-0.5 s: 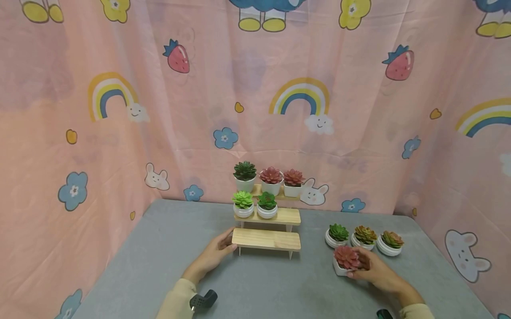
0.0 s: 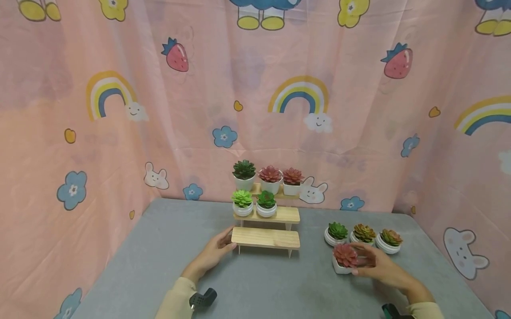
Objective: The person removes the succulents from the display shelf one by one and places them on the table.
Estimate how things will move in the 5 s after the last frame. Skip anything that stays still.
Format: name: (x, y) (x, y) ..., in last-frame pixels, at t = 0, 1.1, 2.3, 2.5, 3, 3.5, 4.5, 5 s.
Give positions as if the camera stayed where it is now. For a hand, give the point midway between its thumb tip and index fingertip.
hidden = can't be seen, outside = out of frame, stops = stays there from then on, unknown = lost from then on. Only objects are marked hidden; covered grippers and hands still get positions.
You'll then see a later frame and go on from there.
right hand: (356, 253) (352, 235) (308, 228) (300, 224) (289, 213) (282, 205) (274, 205) (276, 206)

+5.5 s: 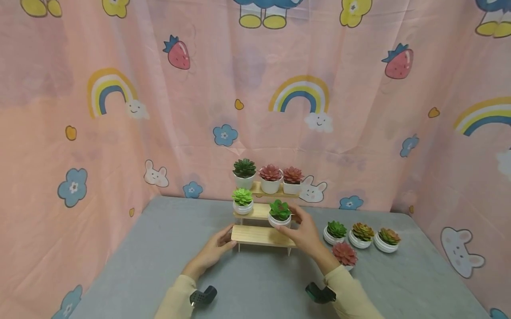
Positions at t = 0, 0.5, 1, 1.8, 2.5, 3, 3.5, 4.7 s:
green succulent in round white pot: (279, 214) (303, 222) (327, 231) (363, 241) (372, 250) (372, 257) stops
right hand: (287, 213) (311, 221) (334, 229) (370, 240) (379, 247) (381, 254) stops

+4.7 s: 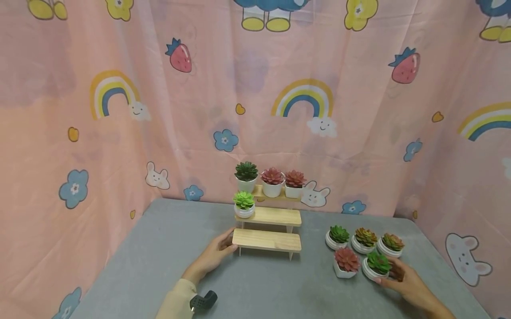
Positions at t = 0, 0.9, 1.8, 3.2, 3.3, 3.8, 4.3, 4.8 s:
right hand: (384, 261) (391, 246) (349, 230) (275, 210) (272, 209) (264, 204) (256, 205) (254, 205)

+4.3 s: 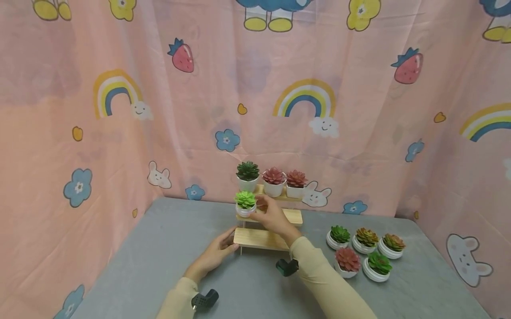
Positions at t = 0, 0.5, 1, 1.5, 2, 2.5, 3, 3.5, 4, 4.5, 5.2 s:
lime green succulent in round white pot: (246, 204) (246, 205) (251, 208) (262, 212) (281, 223) (307, 234) (335, 238) (364, 246) (387, 252) (405, 256) (412, 269)
right hand: (258, 204) (255, 205) (261, 208) (271, 213) (290, 223) (315, 234) (344, 238) (375, 246) (396, 253) (416, 256) (422, 268)

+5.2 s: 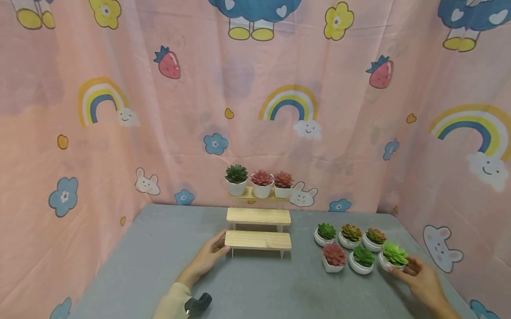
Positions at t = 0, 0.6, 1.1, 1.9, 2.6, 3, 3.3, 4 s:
right hand: (402, 258) (397, 261) (398, 264) (403, 256) (393, 235) (376, 225) (362, 218) (329, 205)

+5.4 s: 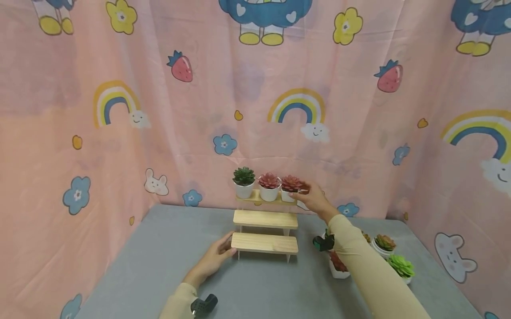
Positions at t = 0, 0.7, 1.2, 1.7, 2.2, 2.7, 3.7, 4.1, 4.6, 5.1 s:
red succulent in square white pot: (290, 188) (300, 191) (307, 194) (318, 205) (327, 215) (333, 223) (346, 246) (349, 256) (353, 267) (355, 280)
right hand: (298, 186) (309, 189) (318, 193) (329, 202) (337, 213) (343, 220) (355, 243) (360, 253) (363, 263) (367, 275)

